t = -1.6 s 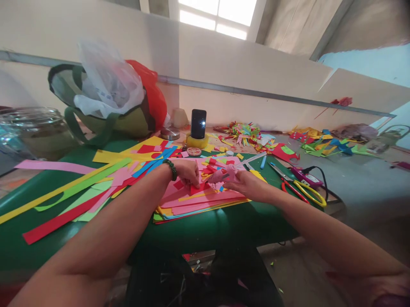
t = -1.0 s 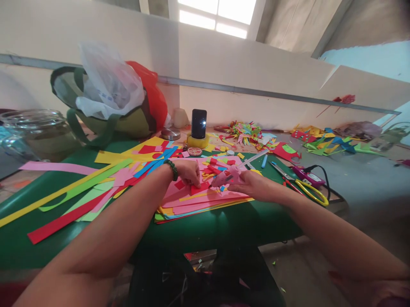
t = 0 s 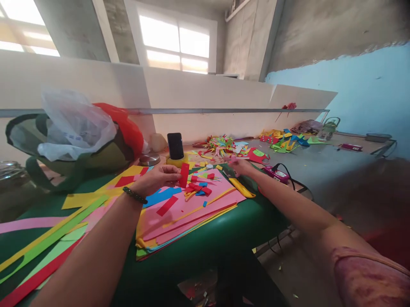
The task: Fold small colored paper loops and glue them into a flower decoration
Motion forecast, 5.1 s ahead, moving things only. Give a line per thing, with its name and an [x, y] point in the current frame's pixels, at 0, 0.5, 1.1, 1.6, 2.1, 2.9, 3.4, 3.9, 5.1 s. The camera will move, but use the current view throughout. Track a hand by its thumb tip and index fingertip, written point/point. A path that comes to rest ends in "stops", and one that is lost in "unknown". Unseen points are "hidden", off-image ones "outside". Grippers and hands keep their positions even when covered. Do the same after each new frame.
red paper strip: [184, 175] [185, 170] [187, 166] [190, 170] [190, 171] [190, 171] [190, 171] [195, 173] [195, 181]
red paper strip: [167, 206] [167, 206] [167, 206] [167, 206] [167, 206] [167, 206] [167, 206] [167, 206] [178, 203]
left hand: [185, 179]/[179, 178] [186, 174]/[179, 172] [190, 172]/[185, 173] [189, 175]/[188, 177] [188, 176]/[189, 179] [189, 177]/[189, 181] [188, 175]/[188, 174] [186, 180]/[180, 181] [189, 206]/[183, 200]
right hand: [228, 163]/[234, 171] [210, 170]/[204, 168] [188, 167]/[192, 170] [189, 172]/[195, 171] [190, 173]/[195, 172] [191, 172]/[195, 167] [189, 173]/[193, 166] [196, 175]/[193, 167] [228, 170]/[235, 171]

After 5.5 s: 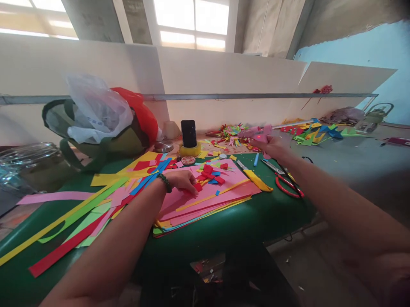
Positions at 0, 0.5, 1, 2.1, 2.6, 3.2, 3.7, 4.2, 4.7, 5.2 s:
pink hot glue gun: [258, 135] [218, 178] [212, 178] [212, 179] [239, 147] [247, 152] stops
red paper strip: [196, 188] [196, 189] [197, 189] [196, 186] [196, 189] [184, 153] [185, 149] [196, 153] [200, 152] [201, 153]
left hand: [199, 199]/[192, 189] [197, 201]/[193, 190] [197, 200]/[194, 190] [197, 202]/[194, 188] [194, 198]/[193, 187] [192, 161]/[186, 161] [196, 151]/[191, 154] [199, 152]/[198, 154] [206, 155]/[204, 160] [206, 156]/[205, 158]
right hand: [247, 144]/[252, 149] [213, 190]/[227, 190] [210, 191]/[221, 193] [213, 191]/[225, 191] [232, 155]/[236, 163] [244, 158]/[251, 165] [193, 164]/[188, 165] [196, 154]/[198, 158] [199, 152]/[203, 156] [200, 152]/[204, 156]

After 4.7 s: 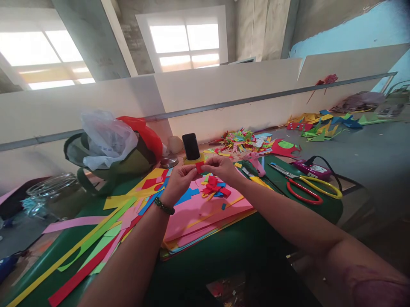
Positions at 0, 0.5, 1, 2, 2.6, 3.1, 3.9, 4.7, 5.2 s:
blue paper strip: hidden hidden hidden hidden [181, 192] [181, 176] [191, 172] [202, 173] [200, 170]
left hand: [206, 169]/[205, 173] [205, 170]/[207, 171] [205, 171]/[207, 173] [178, 186]/[174, 186] [179, 201]/[174, 197] [183, 185]/[172, 187] [196, 178]/[190, 181] [202, 177]/[204, 179] [206, 173]/[201, 176]
right hand: [199, 167]/[205, 169] [200, 166]/[205, 169] [201, 167]/[206, 163] [214, 169]/[220, 170] [216, 153]/[216, 156] [205, 165]/[204, 167] [191, 187]/[188, 190] [199, 169]/[206, 169] [200, 169]/[204, 164]

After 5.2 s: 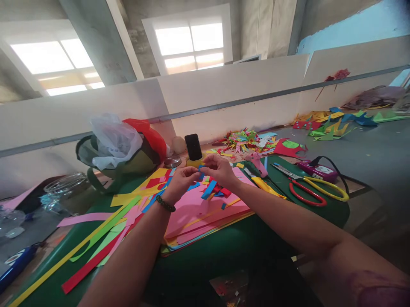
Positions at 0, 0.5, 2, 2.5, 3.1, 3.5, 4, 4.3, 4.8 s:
pink hot glue gun: [255, 159] [255, 159] [273, 137] [237, 190] [229, 193] [229, 193] [231, 193] [255, 146] [255, 160]
blue paper strip: [201, 171] [201, 172] [206, 199] [206, 206] [207, 207] [208, 208] [208, 207] [207, 207] [190, 166]
left hand: [205, 173]/[202, 176] [202, 176]/[202, 170] [209, 211]/[208, 210] [207, 216]/[211, 217] [206, 216]/[211, 217] [206, 215]/[211, 218] [205, 215]/[212, 216] [205, 214]/[209, 215] [199, 169]/[200, 166]
right hand: [200, 170]/[204, 164] [201, 168]/[205, 162] [261, 149]/[273, 154] [235, 205]/[254, 206] [228, 208]/[249, 204] [228, 209]/[249, 206] [231, 210]/[254, 204] [248, 152]/[259, 165] [252, 166]/[262, 171]

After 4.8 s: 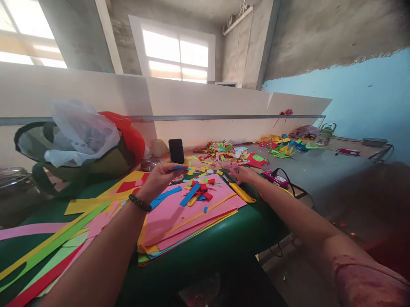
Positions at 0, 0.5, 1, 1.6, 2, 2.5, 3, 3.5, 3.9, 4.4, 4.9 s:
blue paper strip: [180, 168] [187, 161] [188, 165] [187, 166] [187, 167] [187, 169] [192, 173] [192, 174] [193, 174] hidden hidden
blue paper strip: [190, 194] [190, 194] [190, 194] [190, 194] [190, 194] [190, 194] [190, 194] [190, 194] [190, 194] [194, 194] [184, 168]
left hand: [189, 172]/[190, 169] [186, 170]/[190, 171] [190, 168]/[184, 165] [191, 167]/[185, 167] [190, 167]/[185, 168] [190, 167]/[186, 170] [195, 177]/[191, 177] [196, 178]/[192, 179] [190, 174]/[186, 176] [194, 201]/[184, 200] [189, 180]/[180, 181]
right hand: [231, 174]/[239, 179] [188, 161]/[191, 168] [190, 168]/[191, 172] [188, 172]/[189, 174] [189, 172]/[189, 176] [192, 173]/[190, 174] [192, 172]/[195, 164] [192, 172]/[195, 164] [197, 173]/[195, 167] [202, 186]/[197, 187] [191, 175]/[195, 175]

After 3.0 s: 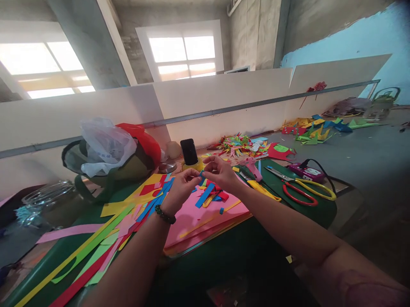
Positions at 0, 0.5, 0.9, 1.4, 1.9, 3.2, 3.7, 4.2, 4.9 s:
pink hot glue gun: [249, 163] [249, 163] [249, 163] [249, 163] [249, 163] [249, 163] [249, 163] [249, 163] [255, 153]
blue paper strip: [205, 195] [205, 195] [205, 195] [207, 194] [194, 170] [201, 174] [203, 175] [193, 205] [192, 216]
left hand: [205, 178]/[201, 178] [206, 179]/[203, 180] [200, 175]/[196, 177] [209, 201]/[199, 201] [199, 181]/[192, 183] [204, 179]/[204, 184] [205, 180]/[204, 182] [198, 210]/[195, 205] [196, 222]/[193, 215]
right hand: [201, 174]/[204, 164] [202, 173]/[204, 164] [208, 172]/[205, 166] [215, 186]/[210, 187] [202, 175]/[207, 175] [200, 171]/[204, 172] [199, 173]/[206, 172] [253, 181]/[267, 182] [246, 163]/[257, 171]

